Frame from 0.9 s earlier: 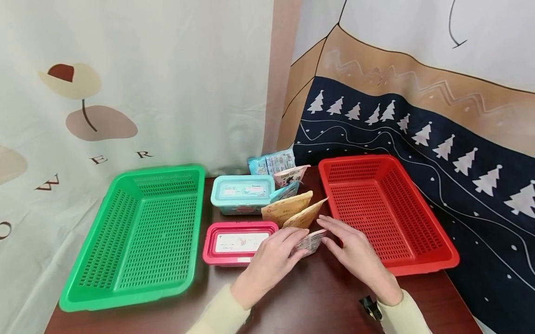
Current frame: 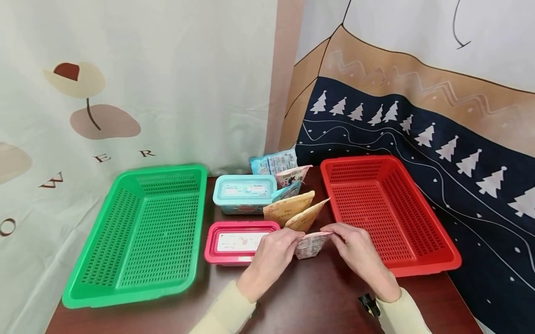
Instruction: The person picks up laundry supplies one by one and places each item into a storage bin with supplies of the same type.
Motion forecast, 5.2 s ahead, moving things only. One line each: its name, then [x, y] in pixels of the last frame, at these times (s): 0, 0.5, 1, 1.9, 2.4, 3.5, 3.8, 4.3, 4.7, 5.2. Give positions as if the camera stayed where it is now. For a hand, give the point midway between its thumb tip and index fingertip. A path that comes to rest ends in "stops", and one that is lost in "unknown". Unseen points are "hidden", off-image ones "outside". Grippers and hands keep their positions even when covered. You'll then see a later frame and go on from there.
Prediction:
small pink pouch: [311, 245] [317, 243] [337, 231] [371, 187] [360, 185] [357, 188] [352, 189] stops
left hand: [296, 238] [301, 234] [328, 216] [362, 167] [349, 169] [344, 174] [345, 171] [324, 177] [299, 187] [283, 208]
right hand: [319, 233] [326, 230] [353, 216] [388, 170] [371, 172] [361, 173] [361, 173] [355, 182] [344, 194] [328, 203]

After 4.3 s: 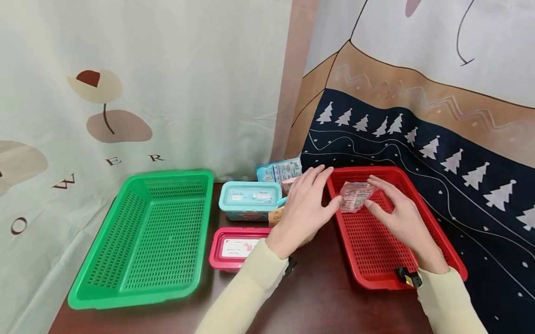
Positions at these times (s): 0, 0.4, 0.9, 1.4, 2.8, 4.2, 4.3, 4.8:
yellow pouch: [310, 228] [310, 228] [310, 228] [310, 228] [310, 234] [317, 231] [318, 231] [324, 226]
left hand: [329, 184] [304, 193] [288, 214] [295, 227] [292, 227] [299, 222] [301, 222] [310, 216]
right hand: [360, 190] [349, 202] [333, 210] [319, 212] [315, 225] [328, 220] [329, 219] [339, 214]

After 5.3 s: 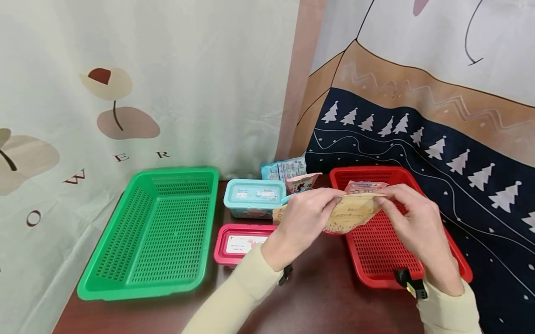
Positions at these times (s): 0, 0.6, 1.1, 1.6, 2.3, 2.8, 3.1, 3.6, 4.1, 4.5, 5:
yellow pouch: [352, 212] [378, 201] [385, 196] [380, 201] [374, 204] stops
left hand: [339, 200] [369, 184] [373, 181] [369, 187] [353, 194] [356, 197] [359, 194] [360, 197] [345, 197] [311, 200] [277, 204]
right hand: [370, 199] [397, 187] [402, 183] [396, 190] [385, 194] [384, 194] [385, 195] [387, 195] [379, 195] [358, 199] [328, 202]

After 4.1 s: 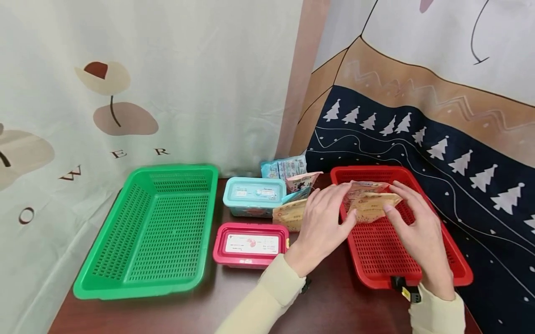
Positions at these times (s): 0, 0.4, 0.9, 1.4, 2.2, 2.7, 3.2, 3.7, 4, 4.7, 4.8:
yellow pouch: [289, 214] [289, 214] [289, 214] [289, 214] [299, 214] [300, 215] [299, 215] [305, 216] [308, 217] [322, 218] [326, 219]
left hand: [347, 198] [313, 200] [278, 203] [268, 202] [274, 209] [274, 210] [274, 209] [277, 208] [279, 207] [285, 205] [286, 205]
right hand: [381, 195] [360, 199] [329, 202] [316, 198] [309, 199] [310, 201] [311, 201] [316, 201] [319, 200] [331, 202] [333, 202]

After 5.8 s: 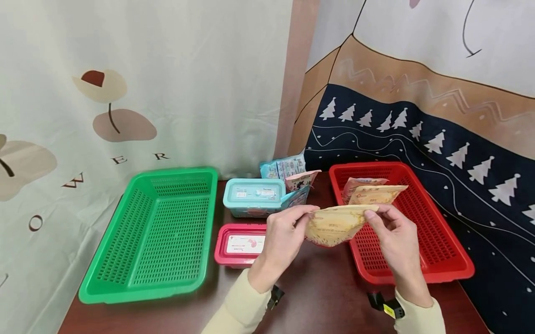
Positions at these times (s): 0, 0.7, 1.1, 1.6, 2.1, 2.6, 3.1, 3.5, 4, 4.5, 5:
yellow pouch: [338, 225] [368, 221] [390, 212] [399, 208] [393, 212] [384, 214] stops
left hand: [309, 212] [344, 207] [365, 199] [378, 194] [371, 201] [363, 203] [361, 205] [361, 209] [361, 207] [356, 210] [335, 207]
right hand: [360, 211] [395, 207] [417, 198] [425, 195] [417, 201] [404, 202] [401, 203] [400, 202] [406, 198] [410, 198] [406, 205]

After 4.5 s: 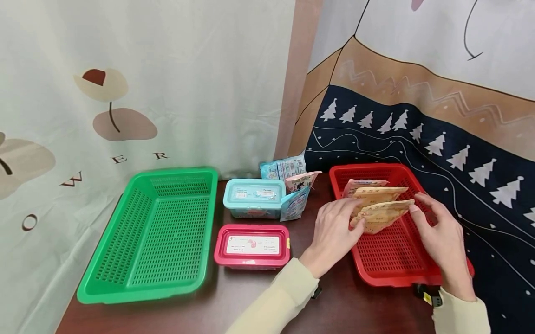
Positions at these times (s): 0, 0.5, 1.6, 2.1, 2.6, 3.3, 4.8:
small blue pouch: [294, 204] [294, 204] [294, 204] [294, 204] [294, 204] [295, 206] [309, 214]
left hand: [356, 211] [336, 207] [276, 197] [281, 196] [285, 197] [282, 202] [293, 203]
right hand: [411, 199] [407, 206] [333, 198] [303, 189] [292, 191] [296, 192] [314, 199]

